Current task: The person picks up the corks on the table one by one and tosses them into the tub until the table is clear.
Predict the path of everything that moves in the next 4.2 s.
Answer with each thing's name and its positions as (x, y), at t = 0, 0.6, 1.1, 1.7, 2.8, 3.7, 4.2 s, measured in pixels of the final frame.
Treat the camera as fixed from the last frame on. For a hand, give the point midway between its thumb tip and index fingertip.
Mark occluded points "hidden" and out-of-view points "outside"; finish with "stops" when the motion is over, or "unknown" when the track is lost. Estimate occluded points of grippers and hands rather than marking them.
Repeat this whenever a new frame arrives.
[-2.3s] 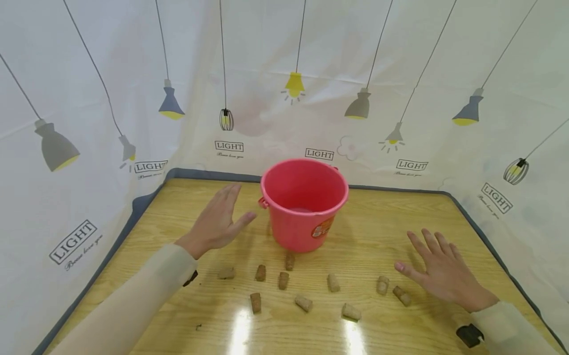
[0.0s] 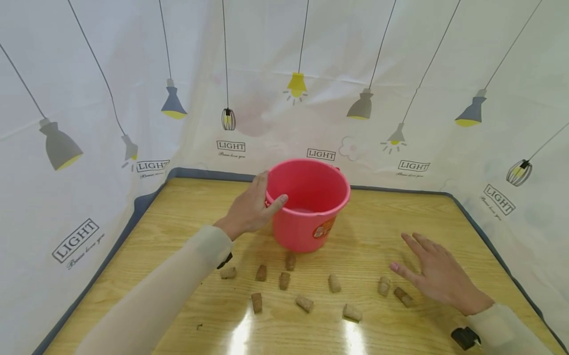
light tan cork: (384, 286) (384, 286) (384, 286) (384, 286) (385, 284) (380, 265) (371, 254)
right hand: (392, 245) (386, 255) (380, 263) (376, 273) (375, 279) (371, 267) (366, 252)

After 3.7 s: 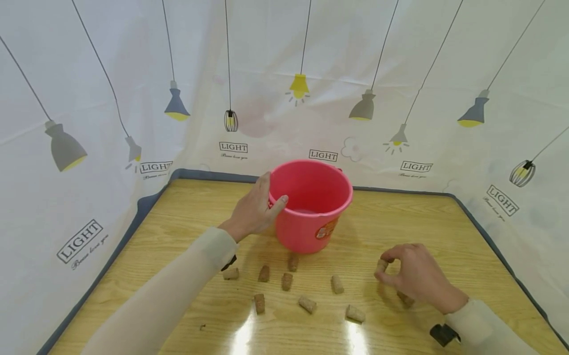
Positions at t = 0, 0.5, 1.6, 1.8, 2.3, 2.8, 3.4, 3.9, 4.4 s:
light tan cork: (382, 266) (374, 255) (364, 217) (360, 211) (347, 193) (334, 188) hidden hidden hidden
right hand: (374, 268) (368, 252) (357, 217) (355, 211) (344, 193) (332, 191) (327, 187) (337, 187) (350, 193)

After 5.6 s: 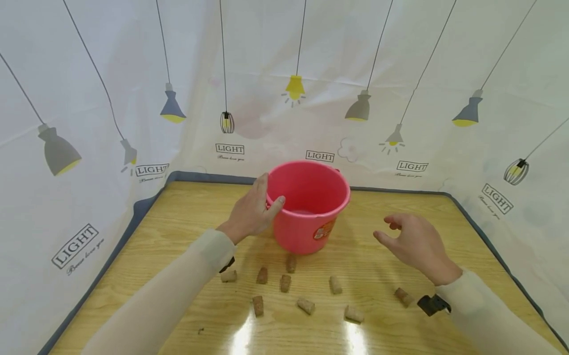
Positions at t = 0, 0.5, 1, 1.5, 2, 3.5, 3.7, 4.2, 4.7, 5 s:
brown cork: (404, 297) (404, 297) (404, 297) (404, 297) (399, 295) (384, 255) (380, 246) (370, 232) (364, 216) (362, 206)
right hand: (376, 226) (386, 251) (393, 273) (399, 287) (399, 290) (376, 251) (373, 245) (363, 230) (358, 216) (357, 205)

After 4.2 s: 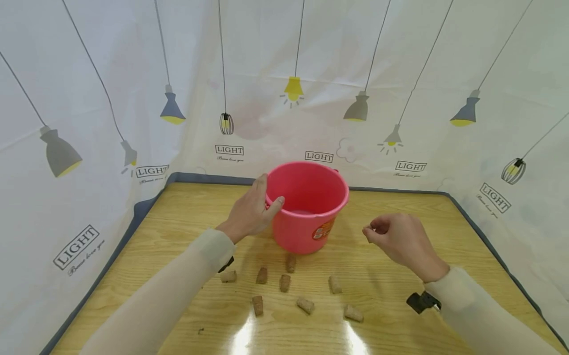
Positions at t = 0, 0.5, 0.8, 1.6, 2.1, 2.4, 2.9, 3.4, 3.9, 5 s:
brown cork: (368, 231) (362, 216) (360, 205) (345, 188) (335, 185) (332, 187) hidden hidden hidden hidden
right hand: (362, 230) (356, 216) (355, 205) (341, 190) (332, 188) (329, 190) (326, 192) (329, 190) (336, 191) (341, 201)

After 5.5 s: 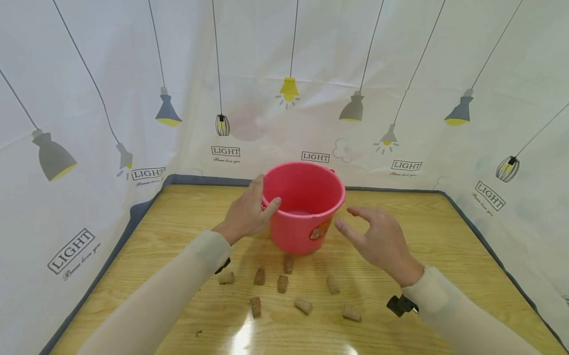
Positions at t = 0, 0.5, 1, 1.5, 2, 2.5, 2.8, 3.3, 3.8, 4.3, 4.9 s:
light tan cork: (352, 313) (352, 313) (352, 313) (352, 313) (352, 313) (352, 313) (352, 313) (350, 312) (349, 303) (346, 281) (347, 259)
right hand: (340, 215) (340, 229) (343, 249) (345, 266) (344, 280) (344, 296) (345, 302) (347, 310) (346, 298) (343, 279) (341, 257)

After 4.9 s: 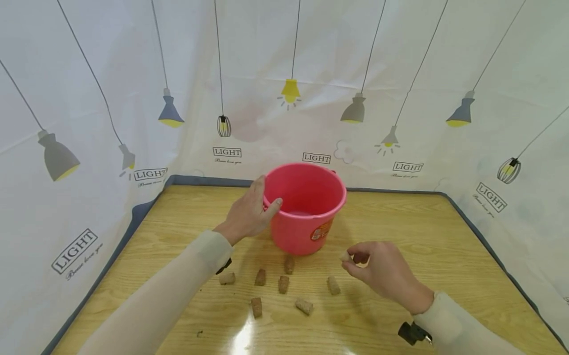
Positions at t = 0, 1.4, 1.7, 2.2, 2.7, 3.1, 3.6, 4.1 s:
light tan cork: (348, 259) (341, 200) (338, 193) (331, 188) (326, 190) hidden hidden hidden
right hand: (342, 258) (337, 203) (335, 197) (329, 194) (324, 194) (323, 193) (325, 190) (331, 191)

